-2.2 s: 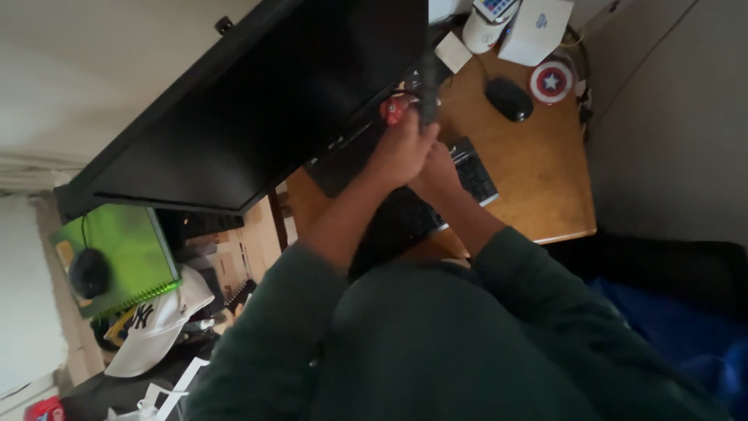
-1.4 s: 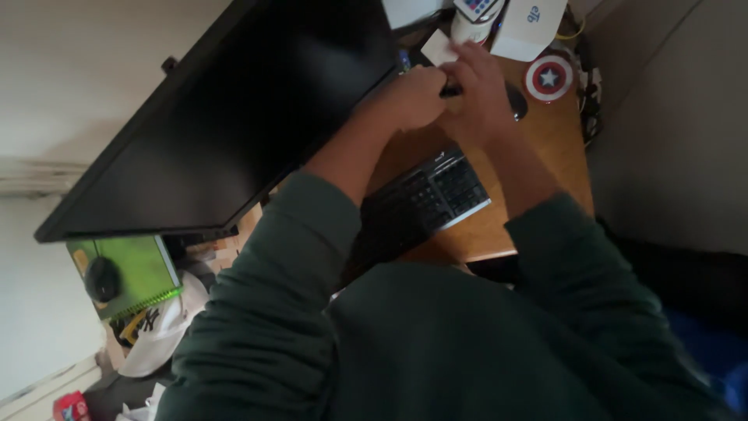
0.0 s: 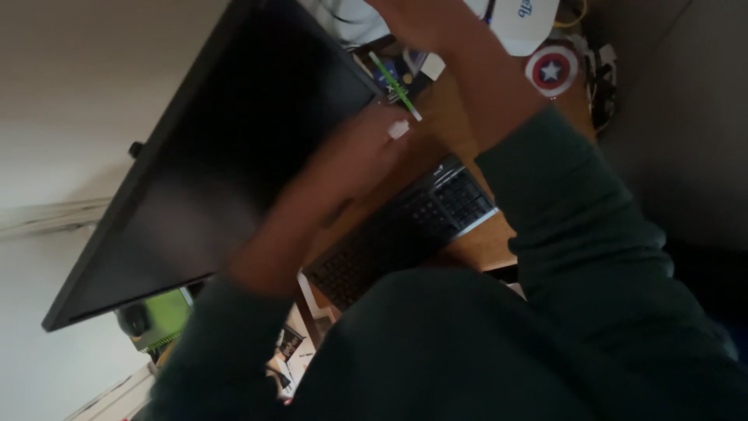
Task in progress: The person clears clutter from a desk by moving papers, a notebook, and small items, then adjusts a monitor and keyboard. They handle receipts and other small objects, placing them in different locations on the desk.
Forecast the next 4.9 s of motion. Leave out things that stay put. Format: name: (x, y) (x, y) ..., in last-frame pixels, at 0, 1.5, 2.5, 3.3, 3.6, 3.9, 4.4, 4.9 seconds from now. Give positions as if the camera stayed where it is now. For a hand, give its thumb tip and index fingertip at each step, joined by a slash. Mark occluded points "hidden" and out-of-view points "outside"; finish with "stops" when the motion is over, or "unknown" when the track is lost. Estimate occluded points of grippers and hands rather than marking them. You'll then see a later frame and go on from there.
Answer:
black power adapter with cable: hidden (159, 173) (135, 159) stops
small remote with black back: (467, 25) (467, 25) (467, 25) (459, 109) (464, 105) (496, 27) (493, 21) hidden
left hand: (403, 134)/(411, 126) (117, 177)/(125, 152) (80, 224)/(61, 203) (413, 191)/(417, 186) (414, 194)/(414, 187) (407, 196)/(408, 192) (397, 198)/(398, 194) (396, 200)/(397, 192)

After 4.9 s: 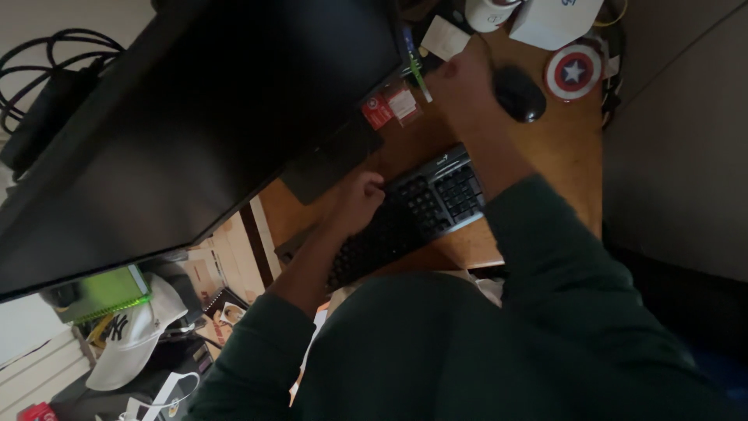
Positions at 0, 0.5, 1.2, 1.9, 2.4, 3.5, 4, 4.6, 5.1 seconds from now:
green pencil: (417, 70) (436, 69) (427, 196) (328, 231) (330, 219) (382, 175) (378, 179) (374, 179) (391, 180)
clear packet with white and red label: (402, 104) (402, 104) (402, 104) (406, 114) (409, 120) hidden (443, 126) stops
blue Halls XS pack: (410, 47) (410, 47) (410, 47) (410, 47) (410, 47) (410, 47) (410, 47) (410, 47) (392, 72)
left hand: (381, 191)/(382, 182) (382, 188)/(374, 166) (409, 221)/(408, 208) (314, 258)/(313, 263) (315, 248)/(313, 254) (352, 198)/(361, 190) (336, 206)/(344, 197) (341, 206)/(350, 189) (346, 191)/(346, 173)
right hand: (435, 65)/(443, 54) (455, 106)/(461, 87) (453, 172)/(453, 175) (364, 120)/(385, 104) (397, 135)/(394, 120) (354, 97)/(370, 41) (373, 59)/(373, 41) (376, 90)/(399, 53) (398, 102)/(418, 89)

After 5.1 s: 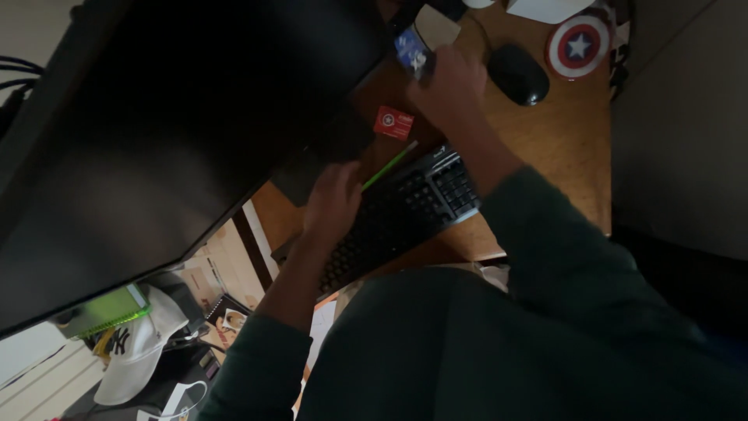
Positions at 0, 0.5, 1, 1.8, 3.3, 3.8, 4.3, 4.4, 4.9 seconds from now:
small red box: (393, 123) (393, 123) (393, 123) (393, 123) (393, 123) (393, 123) (393, 123) (393, 123) (449, 89)
blue Halls XS pack: (411, 50) (407, 78) (439, 80) (455, 95) (457, 11) (455, 5) (462, 8) stops
beige square paper: (436, 27) (436, 27) (436, 27) (436, 27) (482, 1) (488, 3) stops
left hand: (358, 185)/(357, 164) (415, 83)/(412, 82) (437, 84)/(426, 86) (451, 97)/(442, 95) (442, 65)/(425, 49) (439, 77)/(430, 52) (439, 74)/(433, 51) (439, 83)/(433, 60) (434, 112)/(417, 72)
right hand: (411, 82)/(434, 67) (423, 101)/(434, 66) (471, 35)/(472, 31) (532, 26)/(539, 20) (482, 24)/(486, 40) (458, 31)/(480, 19) (500, 63)/(507, 65) (497, 91)/(506, 91) (465, 115)/(483, 100)

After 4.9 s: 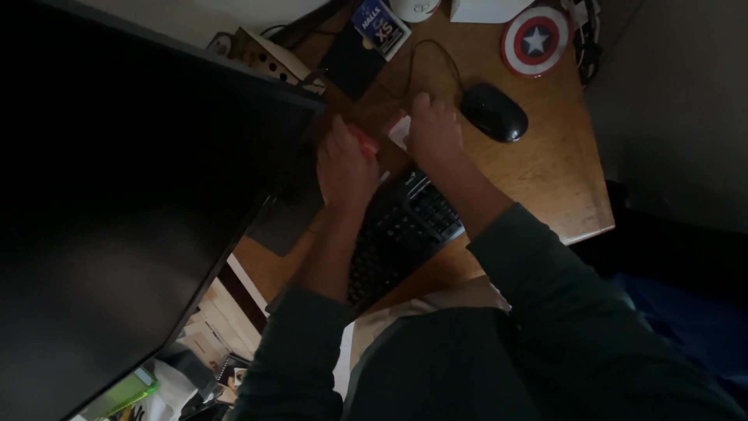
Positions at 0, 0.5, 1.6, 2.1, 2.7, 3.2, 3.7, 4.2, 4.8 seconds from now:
small red box: (363, 141) (361, 64) (347, 72) (358, 58) (341, 75) stops
clear packet with white and red label: (401, 132) (401, 119) (391, 85) (383, 29) (364, 32) stops
Captain America shield disc: (535, 41) (535, 41) (535, 41) (535, 41) (535, 41) (534, 55) (516, 87) stops
white router: (486, 9) (486, 9) (486, 9) (486, 9) (486, 9) (486, 9) (468, 31) (457, 32) (424, 62)
left hand: (366, 152)/(334, 117) (356, 79)/(355, 65) (360, 145)/(354, 128) (358, 79)/(349, 46) (349, 213)/(350, 196) (333, 242)/(332, 226) (326, 255)/(325, 239) stops
right hand: (410, 137)/(423, 119) (416, 128)/(420, 115) (404, 90)/(393, 81) (401, 33)/(421, 50) (532, 76)/(542, 61) (509, 67)/(575, 19) (497, 20)/outside outside outside

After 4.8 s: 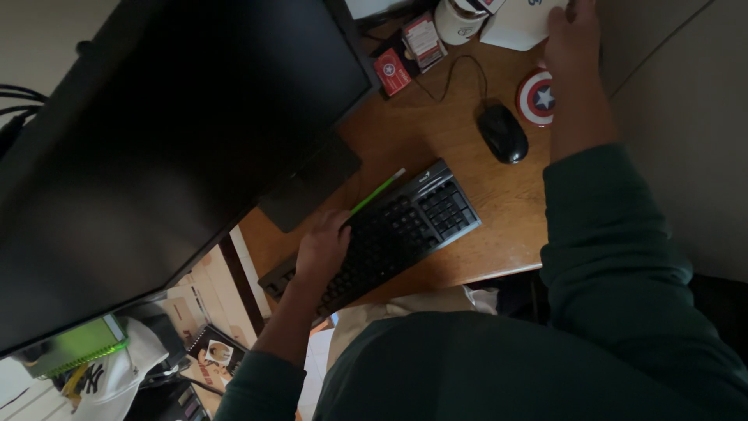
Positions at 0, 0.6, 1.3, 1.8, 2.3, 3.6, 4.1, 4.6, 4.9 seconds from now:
green pencil: (375, 193) (375, 193) (375, 193) (375, 193) (375, 193) (375, 193) (375, 193) (378, 196) (381, 136)
white router: (521, 21) (524, 51) stops
glossy black wired mouse: (501, 132) (501, 132) (501, 132) (501, 132) (501, 132) (522, 154) (530, 169) stops
left hand: (348, 228)/(350, 214) (346, 228)/(347, 215) (347, 227)/(347, 211) (350, 226)/(344, 209) (344, 227)/(343, 212) (343, 279)/(321, 255) (340, 253)/(330, 237) (286, 305)/(267, 291) (279, 301)/(263, 291)
right hand: (560, 8)/outside (465, 9)/outside (477, 2)/outside unknown

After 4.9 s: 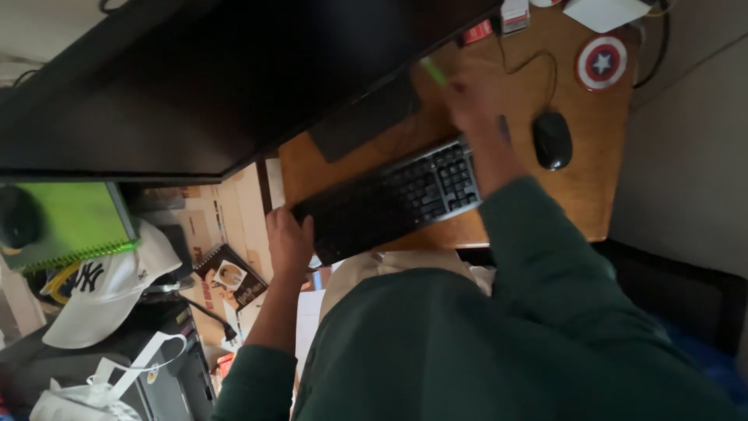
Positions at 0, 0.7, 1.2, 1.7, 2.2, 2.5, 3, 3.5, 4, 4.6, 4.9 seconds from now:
green pencil: (435, 72) (427, 98) stops
black Genius keyboard: (397, 193) (407, 197) (411, 169) (416, 173) (424, 197) stops
small Harry Potter spiral notebook: (228, 278) (228, 278) (228, 278) (228, 278) (228, 278) (228, 278) (228, 278) (267, 370) (265, 405) (286, 418) (305, 408)
small white-bordered photo: (230, 275) (230, 275) (230, 275) (230, 275) (230, 275) (230, 275) (230, 275) (269, 353) (265, 386) (285, 401) (308, 380)
left hand: (307, 218)/(291, 204) (308, 230)/(287, 220) (322, 225)/(309, 214) (316, 229)/(309, 224) (378, 282)/(382, 267) (389, 301)/(390, 277) (274, 382)/(270, 371) outside outside outside outside
right hand: (446, 84)/(451, 99) (502, 150)/(517, 127) (500, 131)/(515, 114) (514, 164)/(534, 138) (441, 269)/(448, 237) (498, 265)/(507, 245) (317, 331)/(302, 309) (256, 405)/(238, 376) outside/(240, 415) outside/(271, 412) outside/(288, 419)

